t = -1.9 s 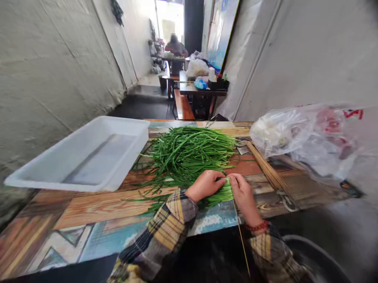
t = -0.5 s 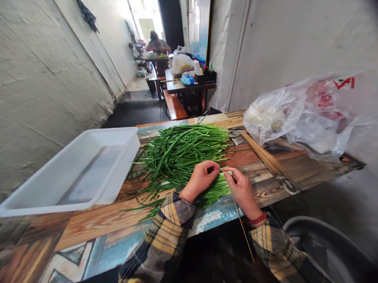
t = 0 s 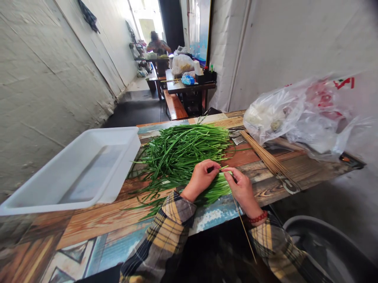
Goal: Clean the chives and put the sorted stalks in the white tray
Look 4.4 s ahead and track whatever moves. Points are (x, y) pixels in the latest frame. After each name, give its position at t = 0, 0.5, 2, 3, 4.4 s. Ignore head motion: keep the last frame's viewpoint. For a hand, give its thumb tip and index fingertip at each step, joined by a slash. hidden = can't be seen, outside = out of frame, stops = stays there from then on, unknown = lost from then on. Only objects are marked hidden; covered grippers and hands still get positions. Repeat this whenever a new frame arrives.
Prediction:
left hand: (217, 170)/(221, 170) (218, 170)/(222, 171) (209, 160)/(214, 160) (213, 166)/(217, 165) (218, 168)/(220, 171)

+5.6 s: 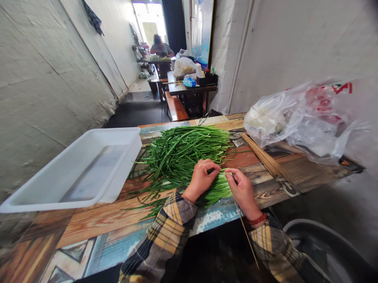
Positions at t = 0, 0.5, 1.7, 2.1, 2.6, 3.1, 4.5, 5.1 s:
left hand: (218, 171)/(221, 172) (218, 171)/(221, 173) (219, 172)/(222, 174) (215, 168)/(221, 167) (199, 155)/(197, 148) (221, 173)/(222, 177) (213, 169)/(215, 169) (219, 171)/(222, 172)
right hand: (227, 174)/(225, 173) (227, 174)/(225, 173) (227, 174)/(226, 171) (237, 171)/(227, 170) (229, 172)/(225, 170) stops

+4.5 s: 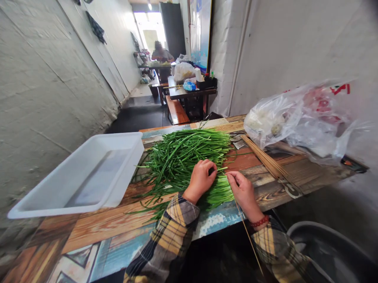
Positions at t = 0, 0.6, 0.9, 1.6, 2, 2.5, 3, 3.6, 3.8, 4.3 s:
skewered bunch of chives: (216, 192) (218, 194) (218, 195) (218, 195) (218, 195) (218, 195) (219, 195) (218, 195) (217, 196) (209, 181)
bamboo skewer: (245, 225) (244, 221) (243, 221) (244, 220) (244, 221) (244, 221) (245, 221) (244, 221) (243, 221) (235, 185)
left hand: (215, 172)/(217, 172) (221, 174)/(224, 175) (221, 174)/(224, 176) (220, 175)/(225, 177) (220, 176)/(224, 178) (220, 176)/(224, 178) (220, 176)/(225, 179) (221, 172)/(226, 171) (226, 177)/(229, 179) (216, 162)/(211, 170)
right hand: (229, 175)/(226, 177) (229, 176)/(226, 177) (230, 177)/(227, 178) (230, 177)/(228, 180) (230, 177)/(228, 180) (229, 177)/(227, 181) (230, 177)/(228, 171) (230, 176)/(228, 174) (229, 176)/(227, 175) (224, 159)/(216, 152)

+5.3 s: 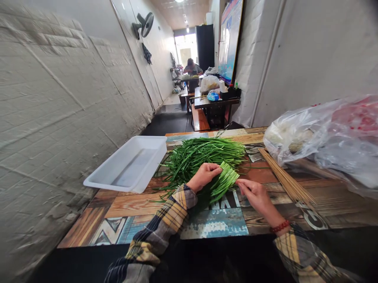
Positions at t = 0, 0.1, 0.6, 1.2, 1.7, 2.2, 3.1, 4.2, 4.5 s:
skewered bunch of chives: (220, 185) (219, 183) (222, 184) (210, 190) (211, 189) (211, 190) (211, 189) (219, 189) (220, 190)
bamboo skewer: (241, 183) (241, 181) (242, 184) (242, 193) (254, 210) (254, 213) (252, 212) (253, 209) (253, 208)
left hand: (225, 169)/(219, 177) (225, 168)/(221, 176) (227, 170)/(226, 175) (237, 204)/(241, 204) (233, 184)/(242, 193) (236, 184)/(237, 187) (232, 180)/(234, 181) (223, 174)/(221, 165) (232, 175)/(231, 178)
right hand: (238, 182)/(234, 185) (239, 184)/(234, 185) (239, 186)/(235, 187) (240, 190)/(237, 190) (241, 193)/(239, 194) (242, 194)/(241, 196) (241, 195)/(242, 199) (243, 193)/(241, 196) (243, 193)/(241, 194)

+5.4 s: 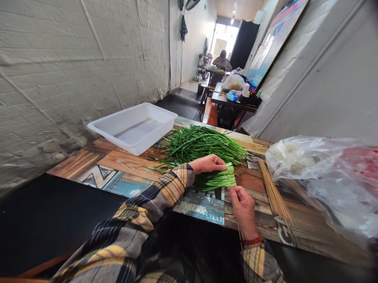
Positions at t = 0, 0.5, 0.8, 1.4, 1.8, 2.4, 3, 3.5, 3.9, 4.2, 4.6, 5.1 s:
skewered bunch of chives: (213, 179) (211, 180) (212, 179) (212, 179) (212, 177) (211, 176) (194, 170) (185, 173) (229, 148) (219, 150) (187, 167) (205, 150)
bamboo skewer: (236, 207) (235, 206) (235, 206) (236, 207) (235, 205) (235, 205) (230, 212) (227, 199) (290, 190) (269, 175) (243, 174) (255, 165)
left hand: (231, 171)/(218, 173) (230, 173)/(220, 175) (229, 165)/(225, 170) (228, 168)/(225, 171) (230, 164)/(231, 164) (229, 159)/(232, 155) (215, 172)/(221, 154) (212, 171)/(219, 154) (177, 167)/(188, 150) (186, 143)/(188, 122) (192, 155)/(198, 155) (173, 131)/(183, 124)
right hand: (231, 189)/(228, 192) (230, 189)/(228, 193) (230, 188)/(228, 192) (230, 189)/(228, 193) (230, 187)/(228, 192) (230, 187)/(226, 190) (231, 183)/(225, 183) (219, 157)/(222, 156) (273, 123)/(271, 122) (246, 121)/(244, 120) (213, 132)/(211, 130) (234, 123)/(233, 123)

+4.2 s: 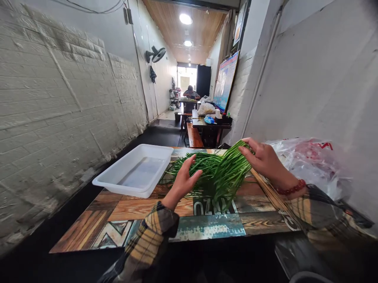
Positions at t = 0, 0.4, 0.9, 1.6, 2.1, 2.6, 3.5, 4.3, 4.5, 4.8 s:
skewered bunch of chives: (229, 170) (213, 189) (220, 173) (225, 182) (209, 173) (183, 158) (134, 129) (156, 155) (154, 155) (150, 165)
bamboo skewer: (266, 177) (252, 181) (256, 173) (260, 175) (236, 163) (212, 151) (167, 129) (162, 157) (165, 155) (170, 156)
left hand: (200, 171)/(196, 155) (216, 179)/(216, 178) (191, 165)/(194, 157) (210, 200)/(218, 196) (198, 196)/(206, 185) (172, 177)/(173, 163) (132, 201)/(143, 189) (165, 166)/(153, 148) (157, 162)/(154, 149) (157, 165)/(152, 154)
right hand: (240, 148)/(237, 146) (224, 160)/(220, 158) (234, 150)/(232, 149) (238, 154)/(234, 151) (231, 161)/(226, 155) unknown

